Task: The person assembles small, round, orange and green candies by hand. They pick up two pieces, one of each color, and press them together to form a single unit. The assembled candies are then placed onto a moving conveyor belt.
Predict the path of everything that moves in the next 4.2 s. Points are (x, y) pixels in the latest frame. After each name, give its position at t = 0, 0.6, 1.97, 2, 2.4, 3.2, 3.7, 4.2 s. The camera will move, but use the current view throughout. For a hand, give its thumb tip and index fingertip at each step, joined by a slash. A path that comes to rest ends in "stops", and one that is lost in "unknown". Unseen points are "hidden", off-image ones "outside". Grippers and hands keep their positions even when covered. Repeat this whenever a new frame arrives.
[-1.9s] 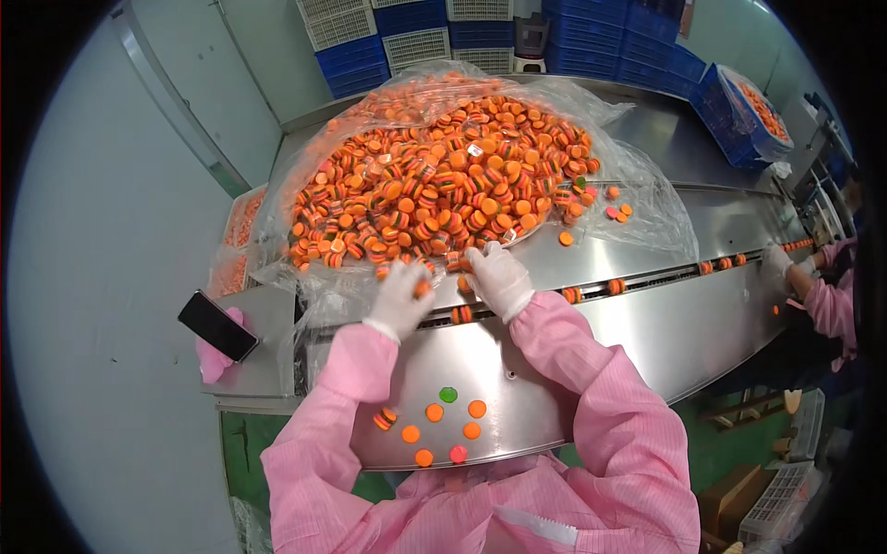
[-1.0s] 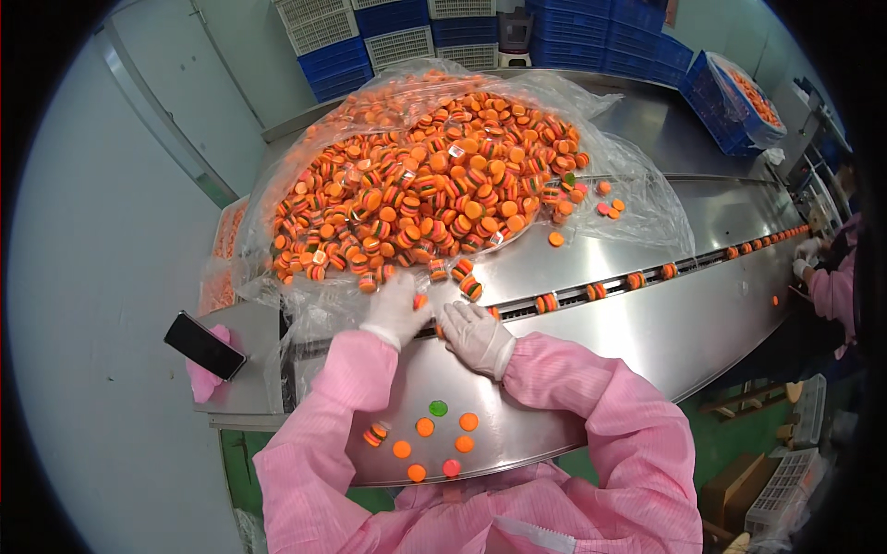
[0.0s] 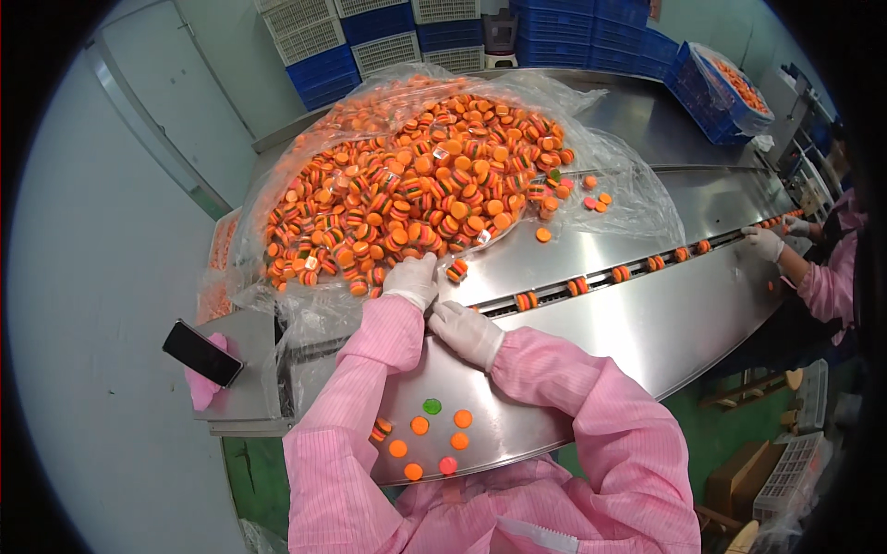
burger-shaped candy: hidden hidden (440, 303) (440, 315) (443, 322) stops
burger-shaped candy: hidden hidden (410, 287) (405, 289) (409, 332) hidden hidden hidden
left hand: (430, 281)/(426, 266) (409, 336)/(411, 319) (411, 294)/(407, 276) (406, 296)/(402, 277) (401, 338)/(403, 324) (399, 324)/(400, 310) (374, 288)/(377, 278) (381, 286)/(386, 270)
right hand: (439, 332)/(439, 325) (463, 273)/(460, 261) (453, 300)/(437, 296) (448, 309)/(432, 306) (433, 287)/(429, 280) (438, 317)/(441, 313) (410, 264)/(409, 250) (419, 334)/(416, 329)

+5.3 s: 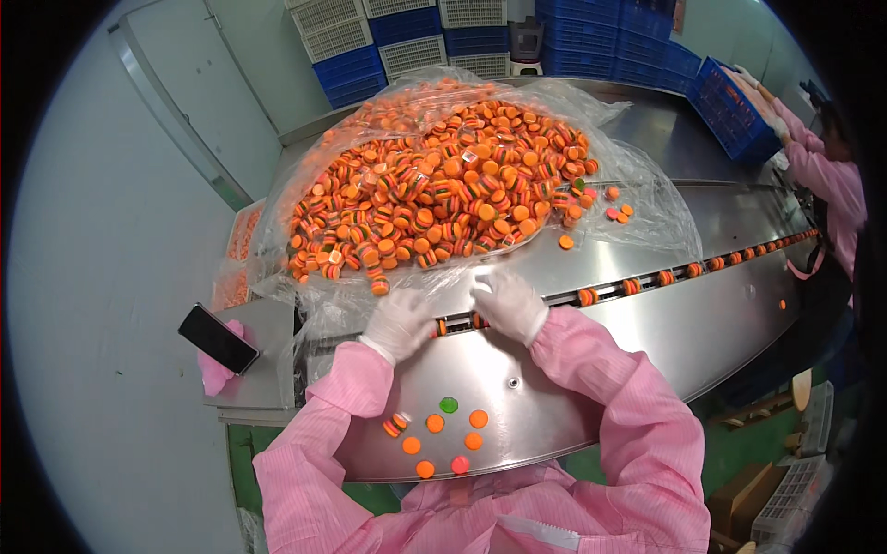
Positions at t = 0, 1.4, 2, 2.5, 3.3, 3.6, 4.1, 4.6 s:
left hand: (425, 319)/(424, 307) (441, 338)/(448, 326) (406, 305)/(411, 292) (455, 327)/(457, 319) (436, 270)/(434, 254) (430, 277)/(433, 268) (448, 324)/(454, 316) (468, 251)/(471, 235)
right hand: (481, 305)/(481, 295) (443, 258)/(441, 253) (463, 262)/(460, 252) (518, 293)/(524, 278) (559, 299)/(560, 288) (510, 250)/(505, 241) (511, 248)/(521, 237) (529, 245)/(541, 229)

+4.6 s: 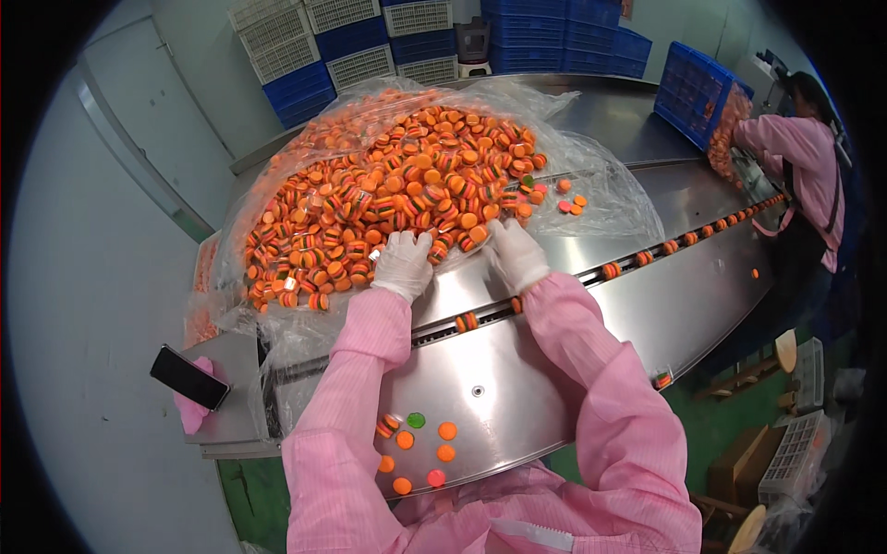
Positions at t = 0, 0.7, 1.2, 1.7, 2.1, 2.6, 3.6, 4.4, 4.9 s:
burger-shaped candy: hidden hidden hidden hidden hidden hidden hidden (411, 273) (423, 336)
left hand: (422, 263)/(423, 247) (405, 271)/(402, 261) (419, 301)/(425, 294) (438, 285)/(435, 276) (447, 258)/(445, 241) (433, 293)/(432, 274) (416, 270)/(423, 258) (413, 275)/(411, 269) (408, 335)/(408, 325)
right hand: (483, 250)/(494, 233) (500, 288)/(493, 280) (469, 237)/(480, 223) (496, 319)/(495, 312) (458, 281)/(457, 273) (487, 281)/(492, 268) (455, 268)/(455, 259) (446, 332)/(462, 320) (521, 246)/(518, 235)

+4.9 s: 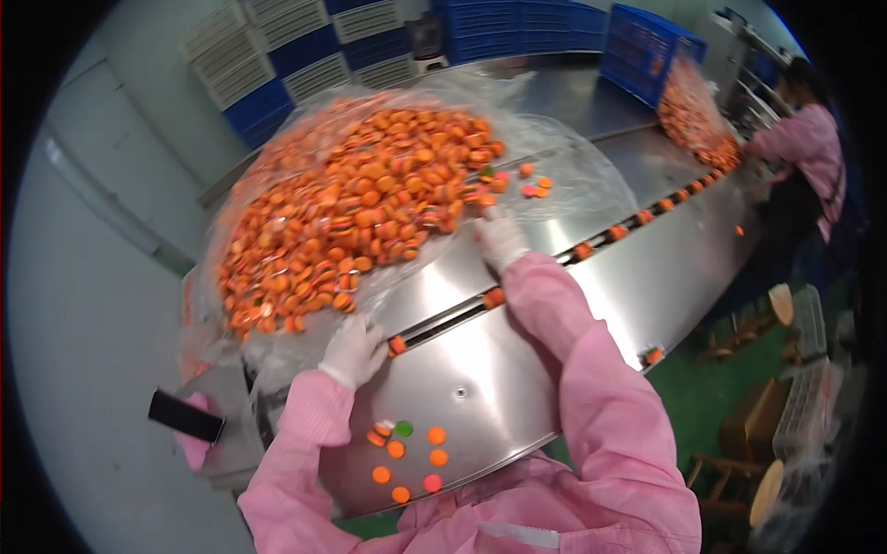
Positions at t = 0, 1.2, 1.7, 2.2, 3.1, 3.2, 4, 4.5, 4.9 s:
green candy disc: (403, 429) (403, 429) (403, 429) (403, 429) (403, 429) (403, 429) (403, 429) (405, 424) (424, 421)
burger-shaped candy: (378, 434) (378, 434) (378, 434) (378, 434) (378, 434) (378, 434) (374, 426) (359, 446) (351, 443)
burger-shaped candy: hidden hidden hidden (386, 356) (438, 363) stops
left hand: (381, 346)/(380, 337) (397, 324)/(387, 317) (352, 304)/(353, 293) (380, 365)/(383, 348) (289, 357)/(290, 337) (280, 362)/(280, 340) (375, 434)/(380, 422) (355, 434)/(352, 420) (397, 448)/(399, 437)
right hand: (483, 238)/(478, 228) (469, 312)/(467, 299) (473, 221)/(470, 207) (560, 215)/(569, 209) (502, 246)/(495, 232) (502, 249)/(498, 238) (456, 422)/(452, 412) (415, 422)/(402, 417) (441, 458)/(431, 453)

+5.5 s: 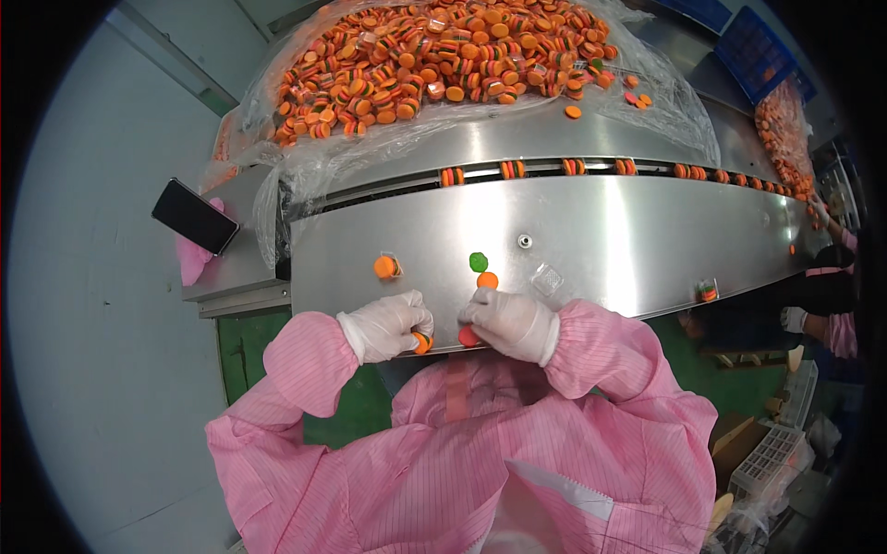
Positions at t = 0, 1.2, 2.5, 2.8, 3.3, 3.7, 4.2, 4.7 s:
orange candy disc: (479, 307) (479, 307) (479, 307) (479, 307) (479, 307) (479, 307) (455, 289) hidden
orange candy disc: (420, 342) (500, 280) hidden hidden hidden hidden hidden hidden
burger-shaped candy: (708, 292) (708, 292) (708, 292) (700, 292) (642, 289) (567, 285) stops
burger-shaped candy: hidden (511, 290) (564, 274) (568, 287) (413, 269) (412, 291) (450, 291) (584, 240)
left hand: (414, 343)/(420, 336) (485, 285)/(490, 245) (555, 296)/(567, 266) (546, 291)/(567, 252) (391, 259)/(409, 247) (408, 277)/(427, 266) (457, 310)/(461, 266) (535, 284)/(547, 240)
right hand: (477, 327)/(471, 321) (526, 292)/(516, 280) (605, 294)/(623, 263) (696, 295)/(706, 274) (517, 254)/(519, 237) (499, 287)/(496, 275) (462, 290)/(467, 277) (577, 250)/(575, 240)

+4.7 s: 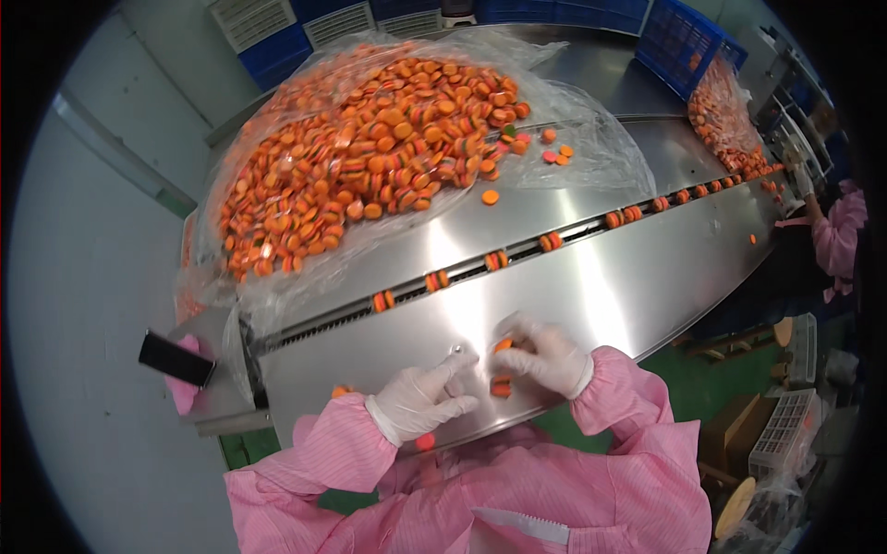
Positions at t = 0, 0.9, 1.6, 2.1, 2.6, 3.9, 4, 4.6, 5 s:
burger-shaped candy: (504, 348) (549, 361) stops
orange candy disc: (489, 197) (506, 220) (546, 186) (539, 197) (547, 191) (546, 218) (549, 219) (528, 204) (527, 205)
orange candy disc: (561, 161) (561, 161) (561, 161) (557, 176) (547, 190) (544, 216) (548, 218) hidden hidden
left hand: (465, 398)/(471, 354) (501, 230)/(500, 222) (541, 202)/(538, 190) (533, 207)/(530, 196) (536, 214)/(532, 199) (555, 242)/(548, 218) (558, 244)/(553, 221) (537, 223)/(529, 195) (536, 225)/(519, 189)
right hand: (501, 357)/(500, 344) (540, 176)/(538, 166) (560, 189)/(556, 185) (554, 181)/(551, 175) (548, 188)/(538, 193) (550, 219)/(544, 201) (554, 217)/(548, 202) (540, 197)/(535, 187) (518, 172)/(516, 153)

